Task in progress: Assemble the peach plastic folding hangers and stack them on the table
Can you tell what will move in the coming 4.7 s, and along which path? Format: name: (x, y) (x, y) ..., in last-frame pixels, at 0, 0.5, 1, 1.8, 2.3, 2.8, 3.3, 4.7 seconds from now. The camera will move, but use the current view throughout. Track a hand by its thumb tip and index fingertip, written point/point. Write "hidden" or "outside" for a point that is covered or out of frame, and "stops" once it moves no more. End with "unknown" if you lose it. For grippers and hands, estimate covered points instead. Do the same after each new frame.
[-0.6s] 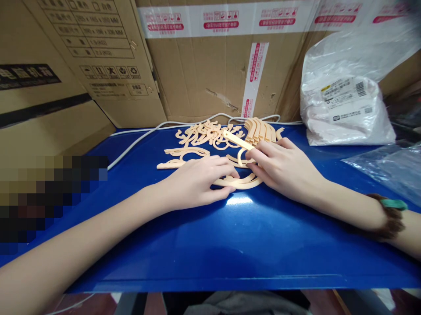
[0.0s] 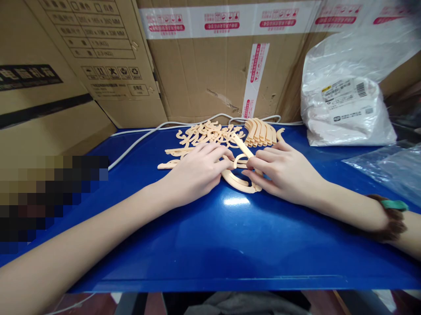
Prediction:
left hand: (221, 170)/(231, 171) (219, 171)/(223, 176) (238, 196)/(232, 186) (238, 190)/(233, 188) (235, 181)/(234, 183) (226, 180)/(229, 182) (229, 190)/(215, 188) (218, 167)/(229, 165)
right hand: (246, 172)/(252, 172) (245, 173)/(252, 173) (250, 164)/(255, 168) (250, 164)/(257, 169) (250, 163)/(258, 168) (255, 158)/(261, 162) (255, 158)/(261, 163) (248, 170)/(249, 170)

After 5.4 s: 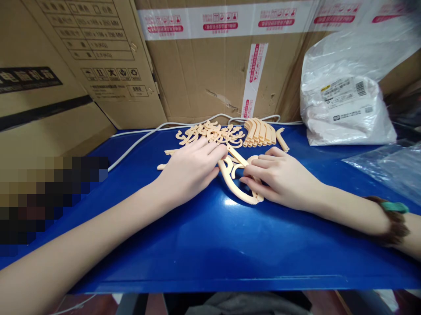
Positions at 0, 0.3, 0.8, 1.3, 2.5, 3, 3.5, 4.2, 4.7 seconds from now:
peach plastic folding hanger: (238, 177) (237, 178) (228, 181) (224, 183) stops
left hand: (216, 163)/(219, 163) (219, 165)/(222, 160) (228, 175)/(228, 161) (226, 175)/(233, 163) (230, 179)/(233, 174) (230, 179)/(232, 175) (230, 178)/(232, 175) (228, 178)/(232, 174) (222, 176)/(231, 172)
right hand: (242, 179)/(247, 182) (241, 182)/(248, 184) (239, 201)/(236, 193) (242, 189)/(232, 176) (241, 190)/(240, 187) (242, 192)/(240, 190) (241, 191)/(241, 190) (241, 192)/(242, 190) (241, 190)/(239, 188)

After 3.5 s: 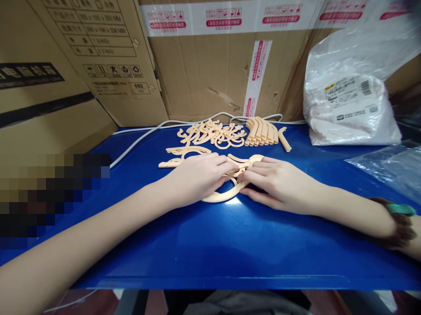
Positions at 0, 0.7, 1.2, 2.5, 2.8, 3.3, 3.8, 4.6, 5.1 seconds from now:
wavy peach plastic hanger insert: hidden hidden hidden (241, 163) (241, 163) (241, 163) (241, 163) (241, 163) (263, 133)
left hand: (231, 177)/(234, 174) (230, 176)/(233, 173) (224, 175)/(233, 170) (220, 156)/(217, 147) (210, 155)/(210, 152) (192, 140)/(194, 144) (191, 138)/(190, 140) (226, 149)/(223, 123) (252, 200)/(260, 167)
right hand: (243, 190)/(242, 188) (243, 190)/(244, 189) (243, 188)/(241, 187) (249, 160)/(244, 155) (248, 162)/(245, 159) (247, 164)/(243, 161) (246, 166)/(243, 163) (252, 158)/(245, 127) (267, 142)/(252, 140)

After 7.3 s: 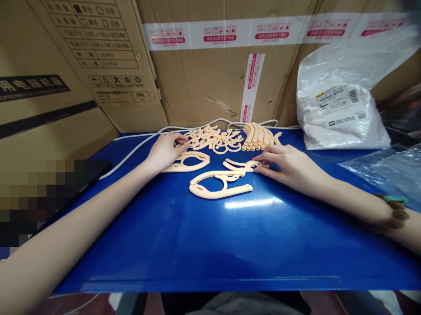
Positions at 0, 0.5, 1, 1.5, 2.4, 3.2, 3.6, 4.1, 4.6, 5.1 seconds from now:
peach plastic folding hanger: (220, 184) (231, 184) (234, 185) (236, 182) (239, 177) (239, 175) (240, 177) (242, 180) stops
wavy peach plastic hanger insert: (250, 165) (272, 153) (268, 163) (252, 165) (262, 174) (258, 171) hidden hidden hidden hidden
left hand: (191, 144)/(188, 144) (245, 197)/(237, 186) (242, 194)/(242, 190) (243, 188)/(231, 192) (242, 185)/(247, 183) (241, 183)/(252, 175) (243, 186)/(250, 182) (244, 191)/(257, 183) (244, 192)/(253, 188) (244, 193)/(245, 197)
right hand: (256, 169)/(252, 163) (272, 144)/(270, 148) (262, 150)/(263, 163) (253, 173)/(252, 180) (252, 185)/(257, 193) (253, 175)/(250, 181) (252, 178)/(263, 194) (250, 186)/(258, 197) (252, 191)/(260, 192) (252, 193)/(265, 194)

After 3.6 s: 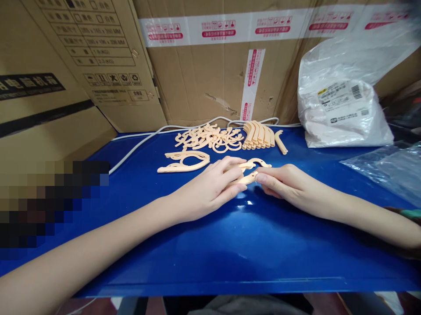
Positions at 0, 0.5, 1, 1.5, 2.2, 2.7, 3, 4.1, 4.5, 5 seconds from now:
peach plastic folding hanger: (241, 177) (244, 180) (245, 181) (244, 182) (240, 199) (241, 202) (238, 201) (235, 194) stops
wavy peach plastic hanger insert: hidden hidden hidden hidden (288, 223) (287, 210) (282, 210) (269, 200) (264, 197) (249, 210)
left hand: (245, 187)/(253, 182) (246, 191)/(260, 182) (247, 192)/(255, 188) (247, 194)/(248, 198) (243, 199)/(238, 192) (241, 195)/(236, 186) (240, 184)/(231, 179) (236, 178)/(235, 167) stops
right hand: (254, 178)/(266, 194) (253, 186)/(261, 197) (255, 191)/(262, 191) (254, 193)/(268, 194) (264, 233)/(292, 231) (261, 241)/(279, 229) (264, 257)/(275, 229) (255, 229)/(271, 209) (257, 216)/(262, 198) (257, 242)/(254, 217)

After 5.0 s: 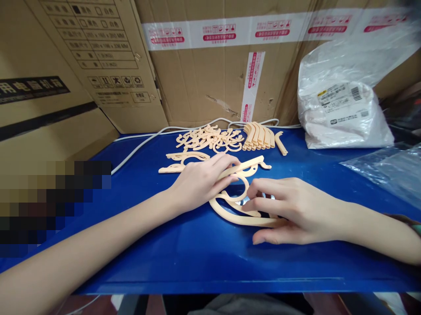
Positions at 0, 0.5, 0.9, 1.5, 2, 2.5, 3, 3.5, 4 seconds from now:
left hand: (237, 178)/(237, 168) (235, 175)/(235, 165) (235, 176)/(235, 166) (236, 179)/(237, 169) (237, 182)/(237, 174) (235, 185)/(238, 178) (235, 186)/(238, 180) (235, 188)/(238, 184) (234, 187)/(237, 185)
right hand: (256, 241)/(254, 217) (253, 228)/(252, 217) (253, 227)/(250, 219) (256, 217)/(250, 219) (254, 218)/(250, 216) (263, 166)/(259, 164) (259, 163)/(256, 157) (259, 163)/(257, 150) (258, 163)/(256, 150)

